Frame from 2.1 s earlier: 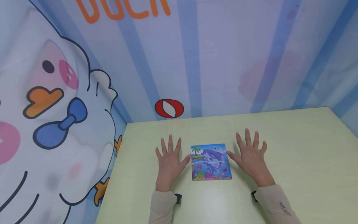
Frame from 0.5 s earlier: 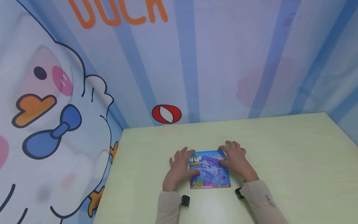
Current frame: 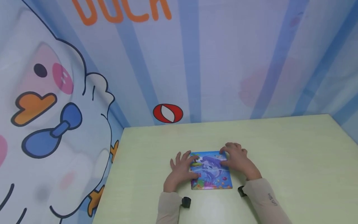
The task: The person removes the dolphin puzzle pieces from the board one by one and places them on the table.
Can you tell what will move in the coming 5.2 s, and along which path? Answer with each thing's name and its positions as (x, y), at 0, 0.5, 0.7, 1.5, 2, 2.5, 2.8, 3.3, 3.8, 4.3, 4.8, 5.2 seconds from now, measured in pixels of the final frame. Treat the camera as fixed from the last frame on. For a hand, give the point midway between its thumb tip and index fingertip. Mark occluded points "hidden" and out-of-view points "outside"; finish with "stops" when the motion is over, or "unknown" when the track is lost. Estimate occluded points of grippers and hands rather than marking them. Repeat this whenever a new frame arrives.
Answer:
sky and dolphin corner puzzle piece: (219, 157) (219, 157) (219, 157) (219, 157) (220, 157) (220, 157) (218, 158) (220, 157) (222, 157) (231, 157) (242, 157) (252, 158)
right hand: (217, 155) (218, 155) (218, 156) (218, 155) (218, 156) (216, 154) (216, 154) (216, 154) (220, 154) (229, 155) (240, 154) (249, 155)

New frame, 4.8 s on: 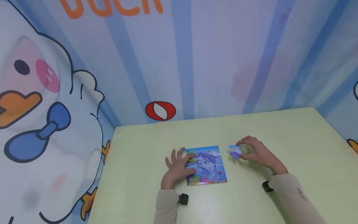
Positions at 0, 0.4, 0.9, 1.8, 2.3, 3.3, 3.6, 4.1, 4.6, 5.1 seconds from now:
sky and dolphin corner puzzle piece: (235, 151) (244, 151) (253, 151) stops
right hand: (233, 148) (241, 149) (249, 149) (249, 147) (235, 145) (210, 148) (206, 149) stops

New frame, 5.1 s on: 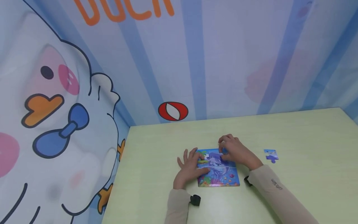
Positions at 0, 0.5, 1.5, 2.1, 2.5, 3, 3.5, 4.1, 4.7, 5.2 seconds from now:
dolphin head edge puzzle piece: (214, 156) (214, 155) (220, 157) (232, 157) (241, 155) (248, 154) (252, 155) stops
right hand: (218, 152) (218, 152) (223, 153) (235, 154) (243, 153) (250, 152) (253, 153) (255, 152) (253, 151) (244, 150)

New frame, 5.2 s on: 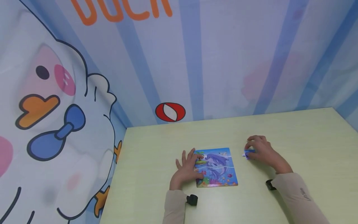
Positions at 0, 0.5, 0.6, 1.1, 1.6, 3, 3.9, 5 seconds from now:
palm tree corner puzzle piece: (201, 156) (201, 156) (201, 156) (201, 156) (201, 156) (202, 156) (212, 153) (229, 152)
right hand: (241, 149) (230, 148) (227, 148) (216, 150) (208, 153) (204, 156) (214, 152) (229, 151)

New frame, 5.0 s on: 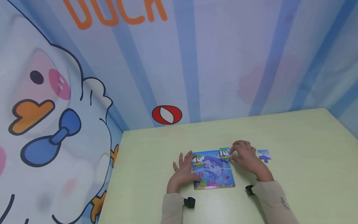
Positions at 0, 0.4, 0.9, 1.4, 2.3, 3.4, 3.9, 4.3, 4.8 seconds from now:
palm tree corner puzzle piece: (225, 153) (231, 154) (233, 156) (233, 156) (233, 157) hidden hidden hidden hidden
right hand: (226, 153) (230, 153) (233, 155) (232, 156) (226, 157) (219, 164) stops

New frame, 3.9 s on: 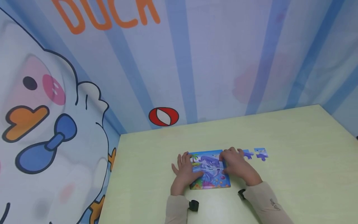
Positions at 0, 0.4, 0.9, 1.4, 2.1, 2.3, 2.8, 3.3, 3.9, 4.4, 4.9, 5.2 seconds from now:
blue and purple side puzzle piece: (221, 167) (220, 167) (220, 167) (220, 166) (223, 163) (226, 162) (234, 161) (242, 160) (254, 163) (262, 167) (267, 168) (267, 168)
right hand: (217, 163) (217, 164) (217, 163) (216, 164) (223, 159) (226, 159) (234, 158) (241, 158) (250, 161) (258, 164) (262, 166) (262, 165)

